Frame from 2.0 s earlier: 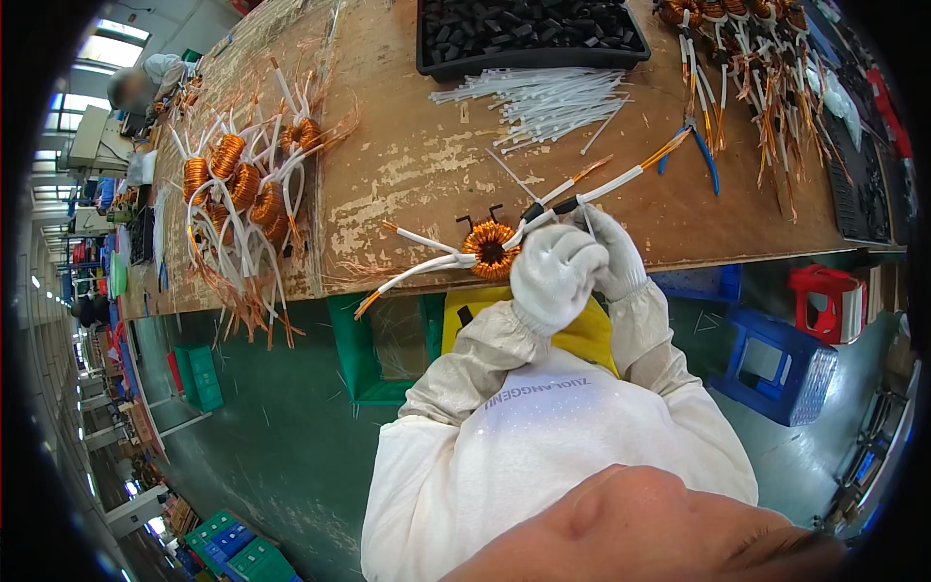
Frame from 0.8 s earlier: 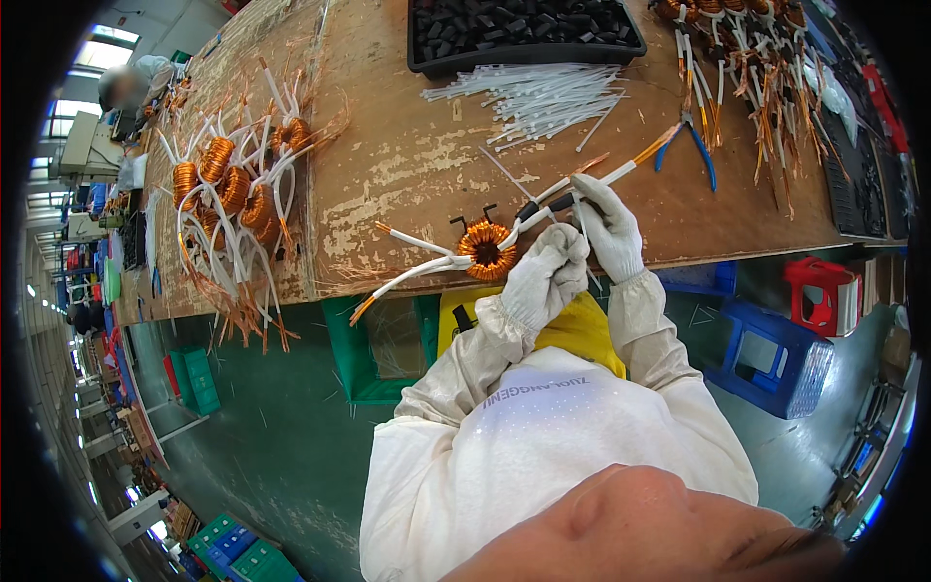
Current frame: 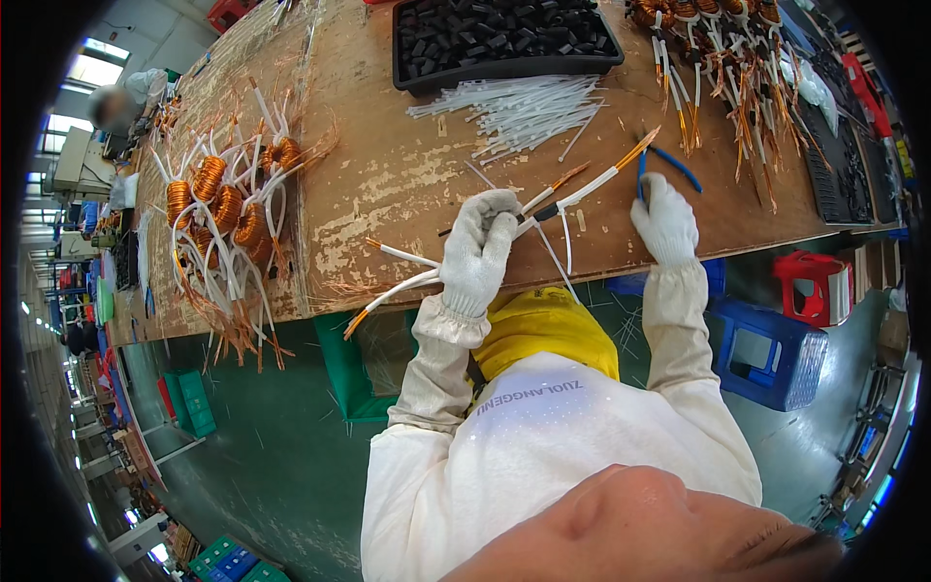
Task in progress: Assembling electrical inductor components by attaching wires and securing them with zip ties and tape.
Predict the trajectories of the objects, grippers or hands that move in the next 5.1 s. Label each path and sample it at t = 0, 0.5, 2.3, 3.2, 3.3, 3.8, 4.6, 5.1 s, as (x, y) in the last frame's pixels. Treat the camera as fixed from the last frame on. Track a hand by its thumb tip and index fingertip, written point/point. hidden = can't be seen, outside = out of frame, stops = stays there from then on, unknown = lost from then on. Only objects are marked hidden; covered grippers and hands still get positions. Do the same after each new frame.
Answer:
copper toroidal coil with black-sleeved white leads: (477, 250) (468, 255) (489, 261) (487, 266) (487, 266) (491, 264) (489, 264) (465, 250)
blue-handled cutting pliers: (652, 157) (643, 169) (633, 214) (582, 219) (582, 220) (568, 231) (563, 232) (580, 237)
white zip tie: (564, 227) hidden (547, 196) (550, 197) (550, 197) (538, 192) (536, 192) hidden
left hand: (502, 216)/(504, 197) (567, 240)/(581, 218) (515, 177)/(530, 182) (526, 187)/(539, 188) (524, 185)/(538, 188) (501, 174)/(517, 176) (498, 172)/(513, 173) (581, 254)/(587, 203)
right hand: (640, 195)/(655, 174) (638, 217)/(675, 166) (632, 249)/(646, 217) (597, 245)/(595, 203) (595, 247)/(595, 206) (596, 250)/(590, 213) (580, 251)/(574, 217) (579, 251)/(580, 222)

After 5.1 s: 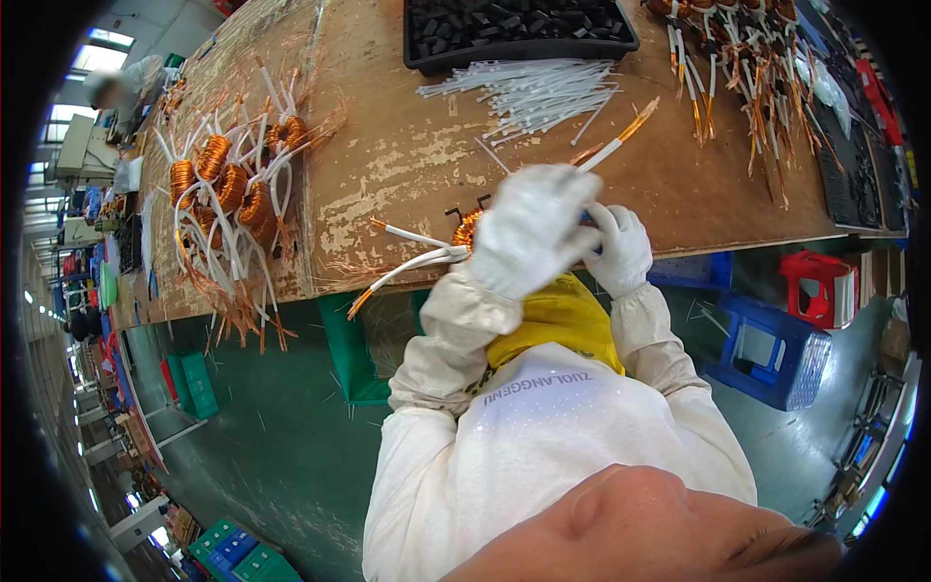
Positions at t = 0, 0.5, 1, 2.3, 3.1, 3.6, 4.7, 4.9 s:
copper toroidal coil with black-sleeved white leads: (471, 233) (491, 217) (482, 201) (482, 201) (482, 201) (481, 215) outside hidden
blue-handled cutting pliers: (588, 223) (599, 213) (596, 218) (592, 213) (573, 139) (565, 152) stops
left hand: (590, 239)/(597, 186) (485, 235)/(485, 185) (533, 248)/(545, 212) (556, 252)/(570, 232) (565, 274)/(579, 232) (445, 233)/(439, 207) (474, 255)/(472, 226) (490, 247)/(489, 222)
right hand: (586, 237)/(589, 207) (600, 228)/(611, 190) (619, 234)/(622, 200) (625, 221)/(611, 191) (597, 154)/(594, 114) (537, 224)/(543, 196) (730, 40)/(745, 16) (641, 149)/(643, 124)

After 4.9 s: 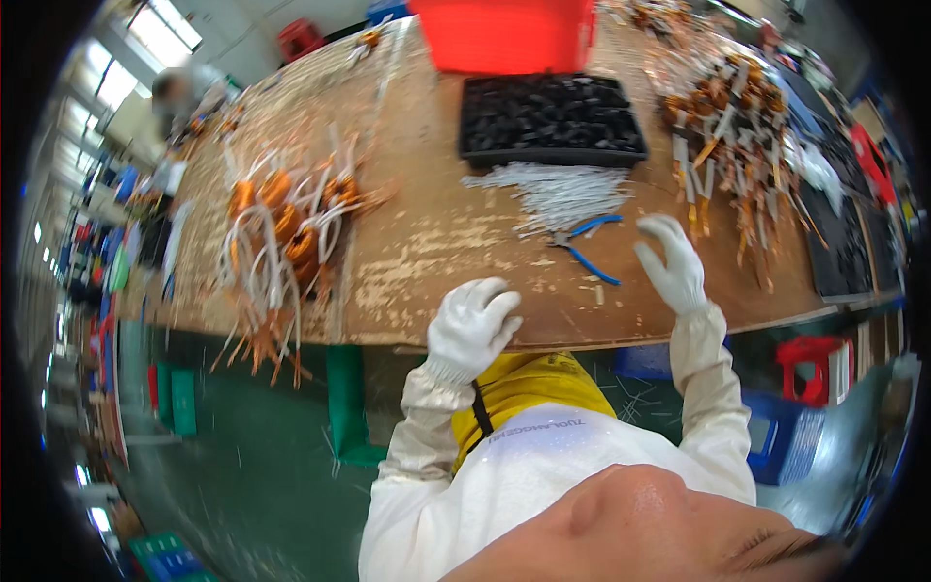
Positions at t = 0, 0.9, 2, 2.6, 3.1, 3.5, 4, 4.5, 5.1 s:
copper toroidal coil with white leads: hidden (237, 208) (241, 206) (232, 178) (372, 254) (454, 255) (467, 270) (471, 303) (477, 316)
left hand: (509, 321)/(512, 299) (393, 283)/(381, 272) (199, 240)/(196, 243) (219, 208)/(232, 211) (419, 280)/(408, 278) (484, 295)/(477, 266) (448, 261)/(435, 268) (506, 293)/(508, 279) (519, 307)/(515, 297)
right hand: (640, 245)/(642, 223) (616, 285)/(614, 271) (649, 274)/(653, 257) (647, 274)/(651, 258) (625, 288)/(624, 276) (557, 311)/(559, 275) (558, 302)/(548, 280) (588, 281)/(588, 256) (544, 288)/(529, 286)

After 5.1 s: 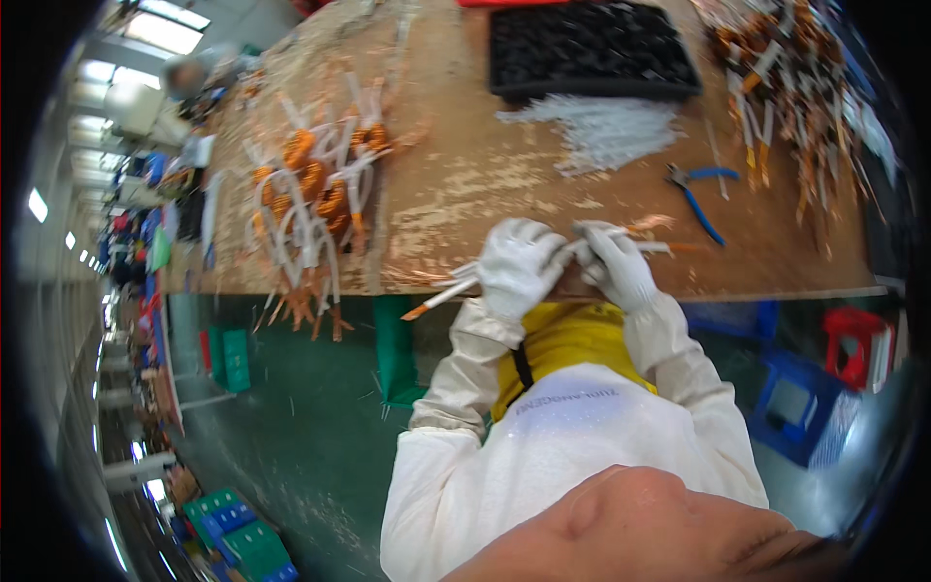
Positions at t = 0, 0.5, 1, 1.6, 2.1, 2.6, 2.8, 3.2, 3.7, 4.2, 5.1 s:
copper toroidal coil with white leads: (521, 259) (523, 255) (520, 254) (538, 246) (539, 247) (539, 245) (541, 245) (538, 246) (517, 247) stops
short black sleeve: hidden hidden hidden hidden hidden hidden hidden (673, 126) (689, 246) (687, 223) (684, 223)
left hand: (566, 252)/(561, 241) (567, 246)/(560, 238) (561, 246)/(557, 237) (583, 241)/(585, 225) (585, 240)/(587, 230) (584, 240)/(587, 229) (586, 240)/(587, 229) (585, 240)/(586, 228) (633, 224)/(637, 225) (630, 227)/(641, 219) (634, 227)/(644, 219)
right hand: (593, 231)/(577, 228) (651, 207)/(632, 214) (704, 223)/(709, 211) (708, 153)/(711, 138) (645, 61)/(655, 36) (643, 62)/(642, 49) (647, 55)/(645, 40) (685, 106)/(664, 100) (705, 236)/(692, 230) (701, 225)/(693, 209) (698, 223)/(689, 212)

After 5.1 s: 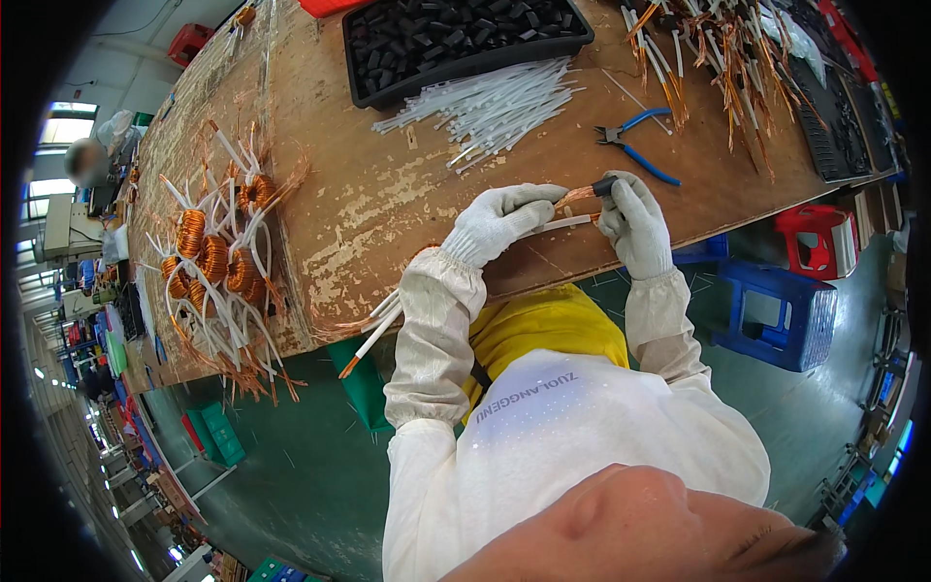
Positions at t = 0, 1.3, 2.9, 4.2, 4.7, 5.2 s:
short black sleeve: (604, 186) (602, 185) (598, 187) (595, 190) (595, 190) (602, 168)
left hand: (548, 209)/(558, 194) (549, 208)/(559, 196) (552, 209)/(563, 197) (573, 198)/(569, 192) (571, 201)/(566, 197) (562, 201)/(549, 191)
right hand: (619, 183)/(607, 173) (620, 185)/(604, 170) (619, 182)/(601, 175) (612, 184)/(592, 172) (612, 180)/(602, 179) (611, 171)/(615, 148)

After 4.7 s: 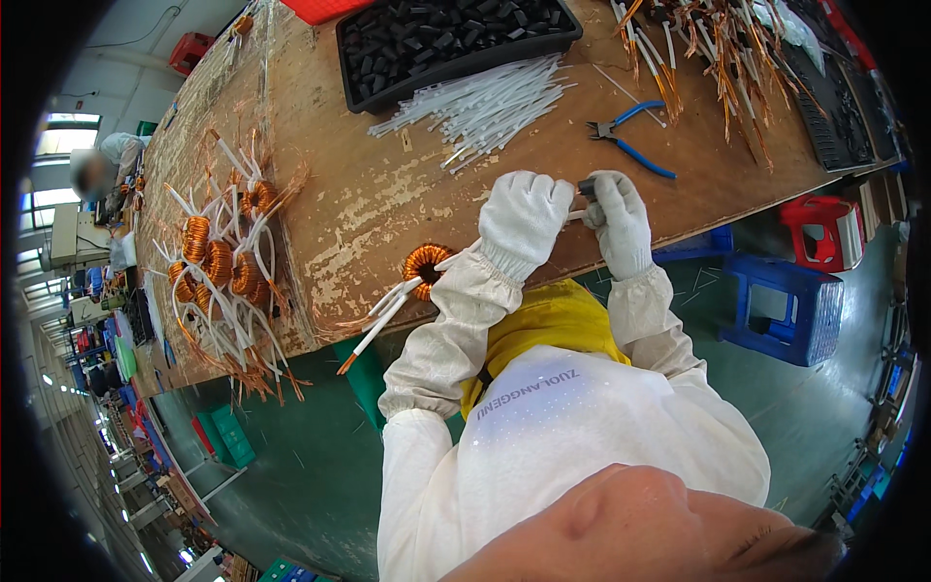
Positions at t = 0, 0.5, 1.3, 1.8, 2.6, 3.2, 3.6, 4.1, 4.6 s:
short black sleeve: (586, 186) (592, 163) (592, 163) (592, 163) (598, 159) (601, 171) (589, 175) (585, 176) (572, 182)
left hand: (564, 197)/(559, 194) (555, 198)/(543, 189) (563, 217)/(560, 206) (558, 206)/(556, 199) (561, 195)/(556, 187) (555, 195)/(553, 185) (556, 196)/(555, 184) (557, 195)/(555, 183) (548, 204)/(539, 183)
right hand: (605, 176)/(596, 175) (604, 166)/(607, 143) (574, 195)/(582, 216) (578, 207)/(580, 192) (590, 164)/(596, 148) (609, 174)/(611, 155) (596, 175)/(593, 160) (595, 173)/(590, 163) (584, 178)/(570, 170)

